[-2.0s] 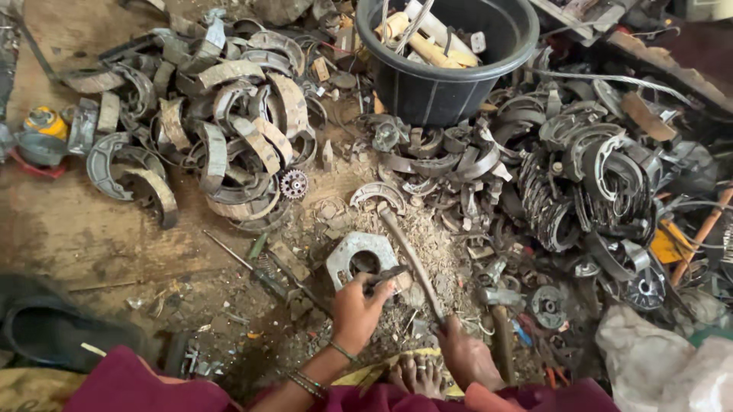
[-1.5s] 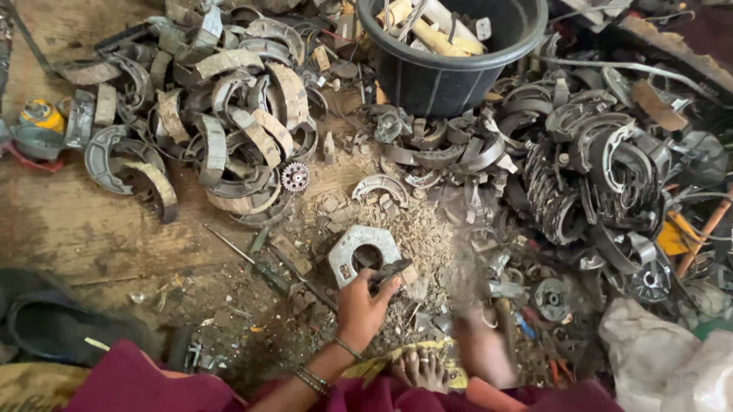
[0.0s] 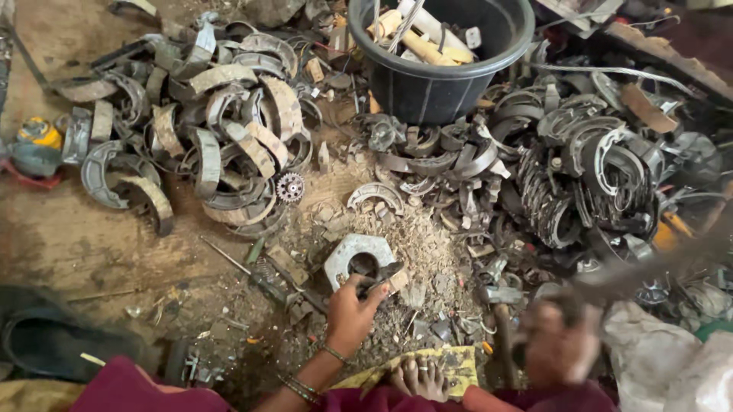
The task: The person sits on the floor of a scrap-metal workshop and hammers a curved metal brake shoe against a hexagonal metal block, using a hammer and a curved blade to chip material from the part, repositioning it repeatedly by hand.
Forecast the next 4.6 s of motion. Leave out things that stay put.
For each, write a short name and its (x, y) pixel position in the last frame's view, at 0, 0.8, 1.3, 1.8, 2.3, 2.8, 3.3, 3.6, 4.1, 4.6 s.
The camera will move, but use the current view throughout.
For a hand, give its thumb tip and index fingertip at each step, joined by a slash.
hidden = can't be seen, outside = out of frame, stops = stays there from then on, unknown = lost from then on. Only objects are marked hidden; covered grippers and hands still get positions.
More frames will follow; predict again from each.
curved metal blade: (647, 272) (413, 267) (615, 340) (652, 320) (656, 302) (557, 213) (419, 250) (648, 346) (636, 295) (520, 219)
curved brake shoe with tan lining: (385, 278) (385, 278) (385, 279) (382, 278) (383, 277) (380, 277) (377, 276) (382, 277) (380, 275) (371, 270)
left hand: (389, 282)/(374, 281) (393, 285)/(376, 284) (390, 283)/(376, 284) (382, 281)/(369, 280) (382, 280)/(369, 281) (381, 278)/(367, 280) (382, 278)/(367, 280) (381, 279)/(368, 281) (381, 277)/(366, 281) (370, 264)/(356, 269)
right hand: (532, 305)/(535, 300) (453, 313)/(462, 310) (495, 315)/(500, 306) (518, 314)/(521, 301) (518, 307)/(526, 303) (496, 302)/(502, 296) (430, 320)/(443, 307) (505, 320)/(513, 305) (517, 311)/(526, 302) (484, 310)/(495, 302)

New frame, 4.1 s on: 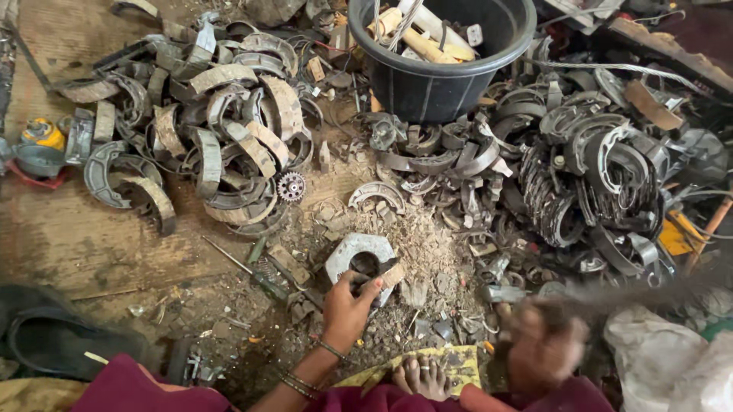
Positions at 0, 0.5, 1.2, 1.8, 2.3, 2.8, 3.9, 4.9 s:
curved metal blade: (641, 295) (523, 218) (578, 234) (399, 277) (425, 257) (418, 270) (560, 332) (664, 298)
curved brake shoe with tan lining: (383, 275) (373, 270) (381, 277) (364, 280) (370, 278) (375, 275) (380, 279) (381, 281)
left hand: (383, 277)/(368, 281) (372, 264)/(358, 269) (377, 272)/(371, 278) (355, 270)/(345, 264) (365, 292)/(360, 268) (368, 288)/(365, 268) stops
right hand: (520, 311)/(529, 302) (487, 310)/(498, 302) (493, 314)/(506, 308) (410, 342)/(419, 325) (430, 327)/(437, 317) (424, 324)/(436, 306) (464, 304)/(478, 283) (553, 296)/(572, 273)

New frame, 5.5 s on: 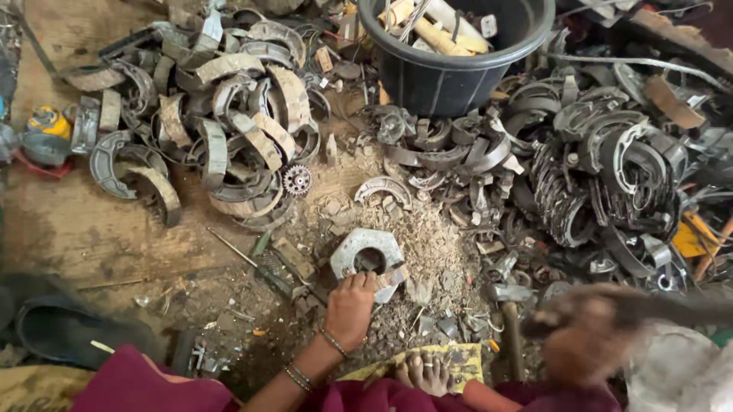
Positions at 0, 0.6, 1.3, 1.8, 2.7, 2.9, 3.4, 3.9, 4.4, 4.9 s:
curved metal blade: (681, 310) (678, 282) (657, 343) (672, 290) (433, 259) (572, 214) (497, 228) (441, 266) (418, 265) (541, 292)
left hand: (371, 285)/(373, 276) (371, 287)/(374, 274) (371, 287)/(373, 275) (370, 284)/(372, 273) (381, 275)/(381, 260) (383, 276)/(382, 266) (379, 277)/(379, 268) (375, 276)/(374, 272) stops
right hand: (574, 299)/(591, 280) (555, 286)/(556, 275) (523, 298)/(519, 290) (554, 288)/(564, 274) (442, 315)/(443, 304) (507, 293)/(516, 285) (471, 300)/(484, 293) (434, 319)/(448, 310) (432, 319)/(443, 306) (449, 313)/(456, 304)

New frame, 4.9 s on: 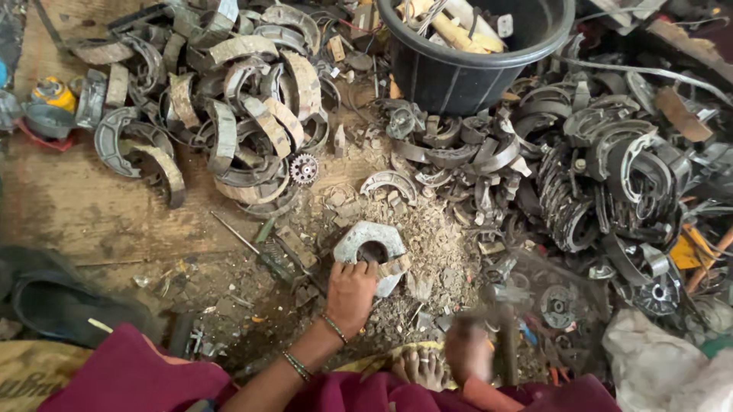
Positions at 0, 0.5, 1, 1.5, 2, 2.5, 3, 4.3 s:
curved metal blade: (538, 295) (412, 278) (404, 278) (415, 273) (419, 266) (416, 260) (390, 256) (471, 227)
curved brake shoe with tan lining: (388, 268) (376, 268) (375, 267) (378, 267) (378, 270) (380, 271) (377, 278) (380, 270)
left hand: (372, 272)/(373, 265) (364, 287)/(358, 265) (376, 275)/(372, 263) (370, 268)/(373, 270) (373, 272)/(371, 272) (375, 272)/(374, 270) (375, 276)/(369, 272) (372, 270)/(368, 268)
right hand: (446, 311)/(454, 302) (406, 331)/(418, 312) (404, 332)/(407, 324) (412, 331)/(419, 321) (418, 328)/(429, 320) (423, 322)/(433, 314) (422, 320)/(427, 310) (447, 303)/(460, 299)

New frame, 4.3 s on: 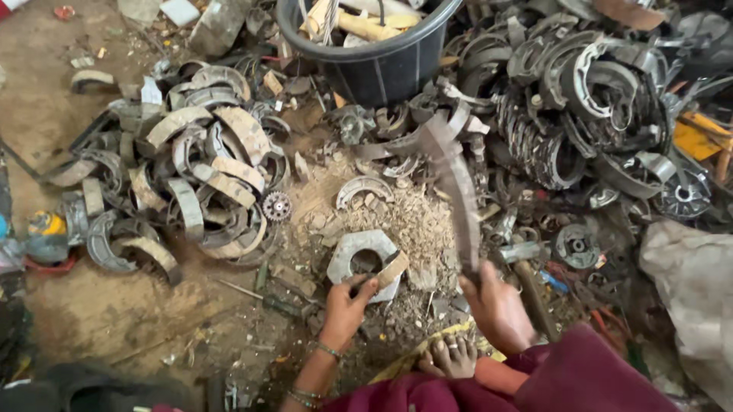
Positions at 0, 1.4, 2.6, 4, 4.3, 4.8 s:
curved metal blade: (460, 200) (540, 230) (548, 248) (404, 257) (455, 239) (416, 260)
left hand: (380, 276)/(377, 275) (365, 300)/(361, 275) (362, 304)/(366, 284) (379, 305)/(380, 286) (377, 305)/(378, 287) (387, 300)/(373, 280)
right hand: (462, 283)/(475, 274) (462, 293)/(473, 288) (460, 287)/(471, 282) (426, 310)/(437, 296) (434, 294)/(449, 288) (429, 318)/(439, 298)

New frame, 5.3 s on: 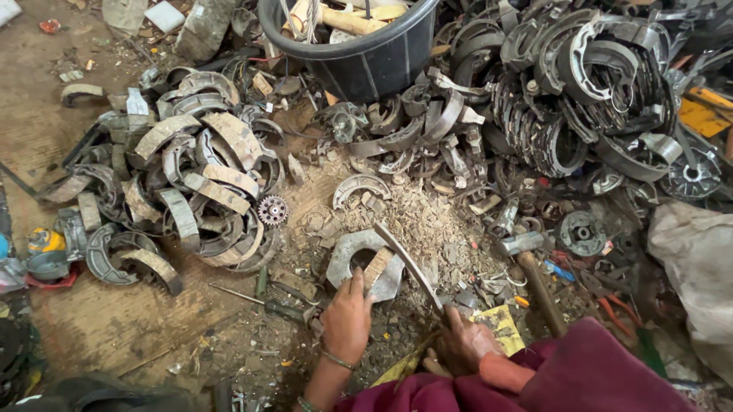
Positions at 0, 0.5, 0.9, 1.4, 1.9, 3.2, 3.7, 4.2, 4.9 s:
curved metal blade: (408, 262) (526, 238) (538, 193) (472, 194) (447, 216) (660, 220) (524, 165) (448, 194) (569, 167)
curved brake shoe with tan lining: (374, 269) (379, 273) (383, 276) (389, 276) stops
left hand: (373, 296)/(357, 267) (363, 298)/(361, 277) (362, 297)/(363, 277) stops
right hand: (433, 331)/(433, 312) (455, 294)/(461, 290) (471, 279)/(484, 276) (459, 281)/(471, 275) (458, 287)/(470, 274) (503, 256)/(504, 248) (483, 265)/(489, 262) (456, 275)/(465, 266) (493, 259)/(496, 254)

